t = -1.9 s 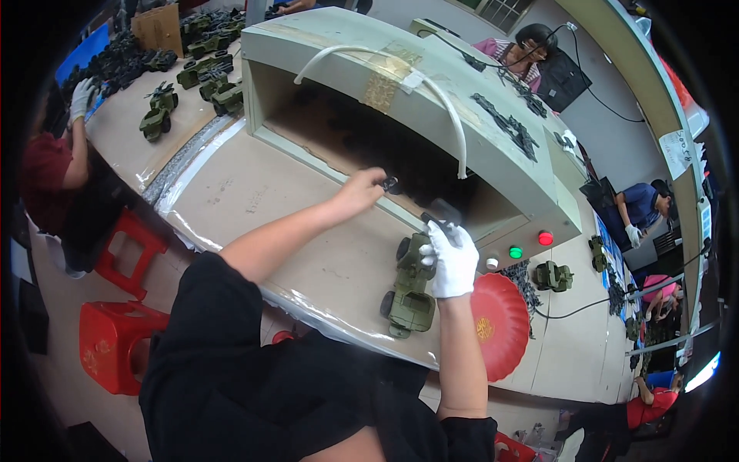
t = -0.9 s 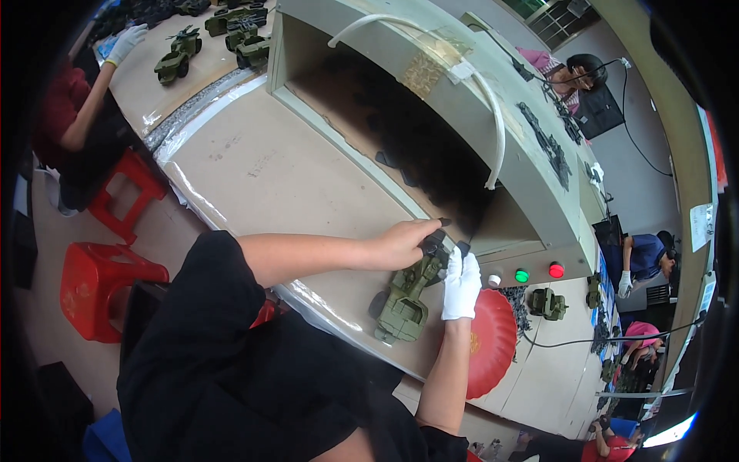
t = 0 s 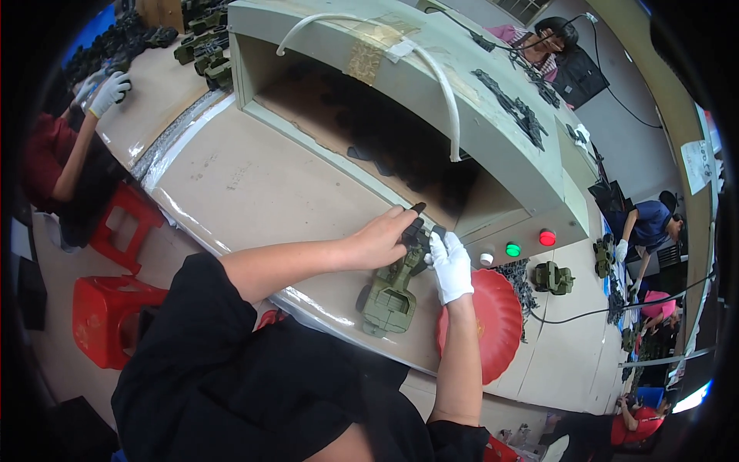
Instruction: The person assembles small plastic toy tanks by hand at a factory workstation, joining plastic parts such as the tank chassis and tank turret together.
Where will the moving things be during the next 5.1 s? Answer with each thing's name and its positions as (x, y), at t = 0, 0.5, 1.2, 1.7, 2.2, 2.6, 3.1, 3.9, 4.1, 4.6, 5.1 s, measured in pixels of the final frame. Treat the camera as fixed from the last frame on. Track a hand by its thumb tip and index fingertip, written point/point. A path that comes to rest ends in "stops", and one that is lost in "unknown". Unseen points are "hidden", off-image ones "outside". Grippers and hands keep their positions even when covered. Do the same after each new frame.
green toy military vehicle: (396, 284) (394, 283) (384, 274) (384, 277) (380, 287) (382, 284) (382, 284) (379, 271) (378, 269) (343, 271) (287, 210)
black plastic fender piece: (424, 231) (416, 232) (424, 268) (425, 273) (430, 274) (430, 271) (430, 267) (423, 281) (424, 282) (384, 236) (343, 192)
gray plastic handlebar piece: hidden hidden hidden hidden (567, 289) (485, 269) (469, 231) (415, 266) (414, 265) (362, 225) (317, 191)
gray plastic handlebar piece: hidden hidden hidden hidden hidden (440, 300) (483, 343) stops
left hand: (401, 247)/(414, 222) (398, 271)/(403, 222) (384, 278)/(423, 256) (376, 275)/(419, 257) (424, 271)/(439, 262) (474, 267)/(482, 266) (459, 222)/(468, 221) (337, 286)/(359, 249) (337, 286)/(357, 250) (340, 302)/(355, 270) (260, 243)/(258, 220)
right hand: (432, 237)/(430, 239) (424, 239)/(427, 253) (515, 292)/(523, 280) (553, 285)/(548, 284) (563, 282)/(560, 285) (504, 266)/(500, 264) (494, 298)/(505, 278) (430, 261)/(428, 274) (432, 259)/(441, 267) (360, 277)/(364, 238) (561, 292)/(560, 289)

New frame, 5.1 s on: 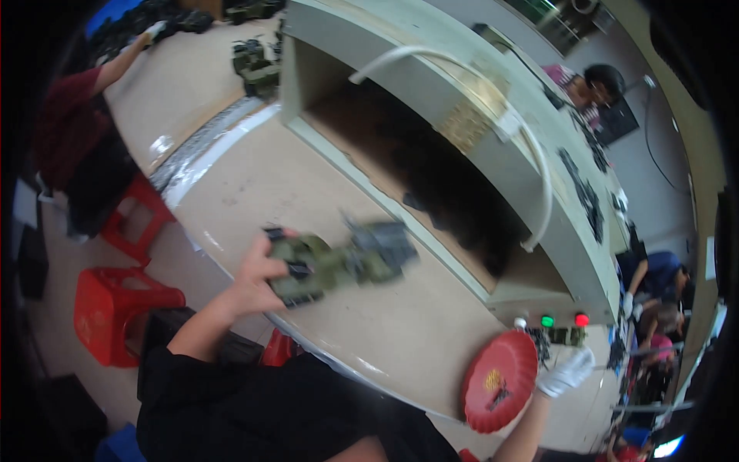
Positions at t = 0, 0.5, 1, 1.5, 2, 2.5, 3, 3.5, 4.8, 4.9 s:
green toy military vehicle: (337, 261) (205, 80) (203, 77) (203, 77) (203, 77) (203, 77) (203, 77) (203, 77) hidden hidden
green toy military vehicle: (566, 336) (566, 336) (583, 347) (494, 397) (426, 338) (428, 336) (424, 340) (424, 342) (410, 330) (405, 326)
black plastic fender piece: hidden hidden hidden hidden (446, 283) (474, 292) (459, 295) (458, 296) (451, 302) (450, 302)
gray plastic handlebar piece: (365, 237) (201, 62) (203, 54) (203, 54) (203, 54) (203, 54) (203, 54) (203, 54) hidden hidden
left hand: (303, 292)/(304, 270) (216, 116)/(198, 92) (485, 193)/(488, 190) (476, 187)/(478, 183) (413, 280)/(425, 281) (439, 295)/(450, 270) (435, 302)/(456, 284) (433, 305)/(454, 290) (418, 329)/(440, 291) (417, 327)/(441, 289)
right hand: (575, 356)/(574, 352) (584, 332)/(567, 339) (591, 334)/(582, 329) (481, 411)/(491, 383) (443, 337)/(462, 323) (479, 302)/(474, 301) (466, 303)/(464, 299) (468, 303)/(463, 300) (483, 336)/(480, 345) (491, 345)/(490, 352)

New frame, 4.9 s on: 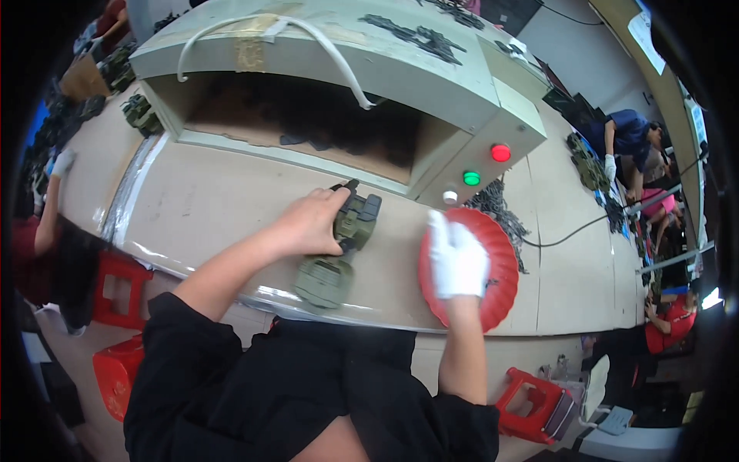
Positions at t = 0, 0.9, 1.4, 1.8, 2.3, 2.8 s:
green toy military vehicle: (336, 251) (338, 233) (342, 235) (321, 239) (344, 239) (355, 244)
black plastic fender piece: (363, 207) (377, 237) (381, 240) hidden hidden hidden
gray plastic handlebar piece: (492, 283) (372, 217) (375, 226) hidden hidden hidden
left hand: (341, 245)/(347, 198) (307, 252)/(308, 202) (311, 250)/(312, 211) (312, 252)/(305, 218) (329, 261)/(330, 219) (338, 267)/(339, 216)
right hand: (429, 232)/(441, 244) (392, 224)/(390, 232) (395, 230)/(400, 244) (319, 231)/(311, 204) (333, 230)/(324, 200) (340, 226)/(331, 201)

